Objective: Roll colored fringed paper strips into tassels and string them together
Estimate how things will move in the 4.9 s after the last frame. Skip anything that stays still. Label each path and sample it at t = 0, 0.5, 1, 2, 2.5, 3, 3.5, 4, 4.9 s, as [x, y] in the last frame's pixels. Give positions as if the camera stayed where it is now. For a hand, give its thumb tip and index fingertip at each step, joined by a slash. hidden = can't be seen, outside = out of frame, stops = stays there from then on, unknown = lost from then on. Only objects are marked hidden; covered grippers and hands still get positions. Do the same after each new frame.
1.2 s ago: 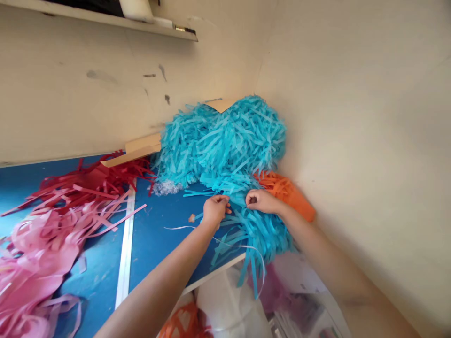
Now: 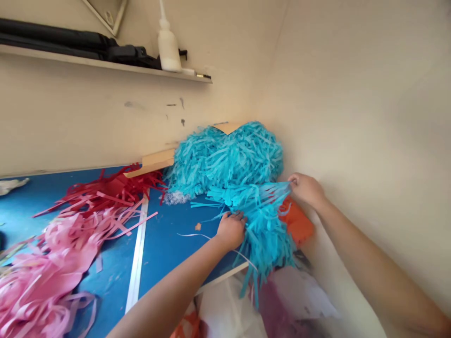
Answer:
blue fringed paper strip: [262, 195] [224, 186] [115, 235] [167, 264] [163, 275] [176, 261] [174, 261] [173, 261] [177, 259]
left hand: [246, 229]/[249, 221] [226, 205]/[222, 189] [75, 264]/[94, 242] [132, 302]/[160, 277] [132, 309]/[144, 270] [157, 291]/[174, 276] [155, 280]/[158, 281] [153, 266]/[152, 272] [156, 279]/[170, 265]
right hand: [292, 183]/[288, 183] [234, 174]/[233, 176] [137, 234]/[134, 231] [221, 239]/[219, 234] [186, 285]/[174, 282] [224, 253]/[218, 238] [192, 258]/[192, 263] [190, 247]/[194, 248] [197, 255]/[185, 250]

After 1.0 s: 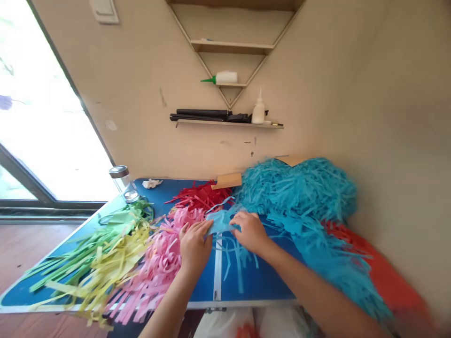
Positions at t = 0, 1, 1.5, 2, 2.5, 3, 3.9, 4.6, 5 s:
blue fringed paper strip: [222, 222] [243, 259] [238, 268] [247, 261] [246, 260] [243, 261] [248, 259] [245, 257] [245, 256]
left hand: [207, 231]/[213, 222] [220, 277]/[238, 267] [219, 283]/[225, 258] [235, 278]/[246, 274] [235, 268]/[234, 271] [231, 257]/[228, 263] [235, 268]/[243, 262] [235, 251]/[230, 259] [233, 252]/[228, 255]
right hand: [232, 226]/[230, 223] [290, 256]/[286, 251] [256, 285]/[246, 278] [290, 272]/[283, 256] [260, 264]/[259, 268] [256, 254]/[258, 257] [264, 263]/[254, 255] [258, 254]/[261, 259] [259, 253]/[263, 254]

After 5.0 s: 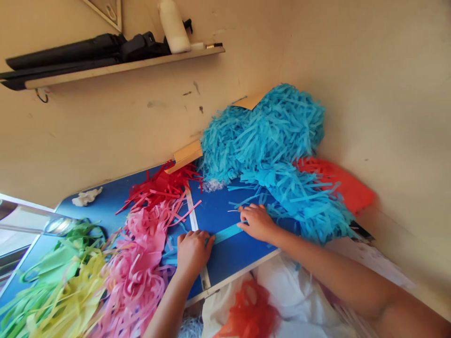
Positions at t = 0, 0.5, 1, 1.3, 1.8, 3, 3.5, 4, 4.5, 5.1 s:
blue fringed paper strip: [226, 234] [225, 233] [225, 232] [226, 232] [227, 232] [225, 232] [230, 228] [222, 232] [227, 273] [228, 316]
left hand: [212, 237]/[208, 240] [218, 241]/[220, 238] [212, 241]/[214, 243] [212, 238]/[211, 242] [210, 240]/[220, 237] [213, 239]/[211, 243] [215, 238]/[224, 234] [219, 231]/[221, 236] [204, 282]/[217, 271] [229, 297]/[232, 293]
right hand: [239, 224]/[243, 222] [233, 230]/[237, 231] [237, 226]/[240, 226] [238, 222]/[240, 224] [237, 223]/[236, 223] [238, 221]/[240, 223] [236, 222]/[237, 221] [226, 225]/[230, 228] [215, 280]/[224, 279] [227, 292]/[230, 277]

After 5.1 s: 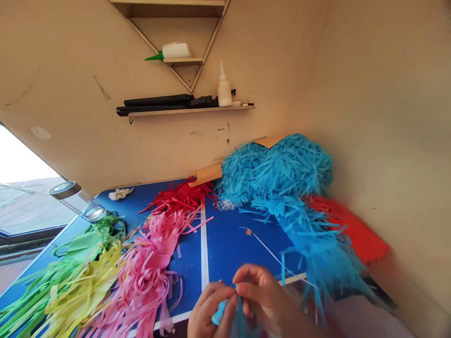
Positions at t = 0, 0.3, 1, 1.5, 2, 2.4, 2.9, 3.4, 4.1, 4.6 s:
blue fringed paper strip: [233, 315] [233, 322] [227, 313] [224, 308] [225, 314] [236, 312] [241, 320] [244, 323] [238, 306] [236, 305]
right hand: [236, 288]/[237, 284] [228, 292]/[233, 291] [225, 211]/[226, 211] [229, 234]/[228, 236] [229, 270]/[229, 277] [234, 271]/[228, 275] [243, 275]/[241, 273] [246, 272]/[245, 279] [245, 280]/[246, 291] [243, 287]/[245, 292]

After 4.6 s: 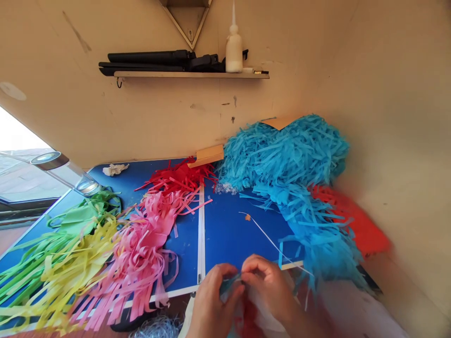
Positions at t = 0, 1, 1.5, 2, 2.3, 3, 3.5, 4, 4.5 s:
thin white ribbon: [273, 244] [273, 244] [273, 244] [273, 244] [273, 244] [273, 244] [241, 231] [233, 275] [230, 281]
blue fringed paper strip: [231, 289] [234, 298] [233, 308] [228, 315] [230, 318] [226, 312] [221, 310] [223, 315] [225, 317]
left hand: [237, 282]/[236, 278] [233, 280]/[237, 281] [231, 282]/[237, 283] [233, 282]/[234, 281] [237, 283]/[237, 288] [227, 282]/[227, 285] [221, 278]/[222, 278] [221, 274]/[218, 275] [223, 275]/[219, 273]
right hand: [240, 273]/[241, 277] [241, 274]/[240, 281] [240, 276]/[239, 283] [239, 278]/[237, 282] [243, 280]/[241, 285] [237, 265]/[232, 268] [243, 233]/[241, 239] [242, 275]/[240, 286] [237, 279]/[235, 290]

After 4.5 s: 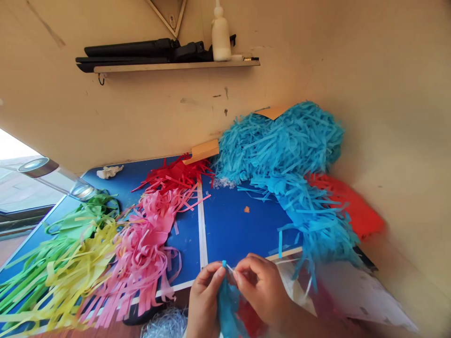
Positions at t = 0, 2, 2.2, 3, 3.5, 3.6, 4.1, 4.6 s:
thin white ribbon: [231, 271] [294, 193] stops
right hand: [238, 269]/[236, 280] [219, 210]/[216, 205] [209, 208]/[207, 204] [202, 163]/[202, 161] [180, 179]/[179, 179] [177, 175]/[175, 178] [183, 170]/[184, 175] [176, 172]/[181, 175]

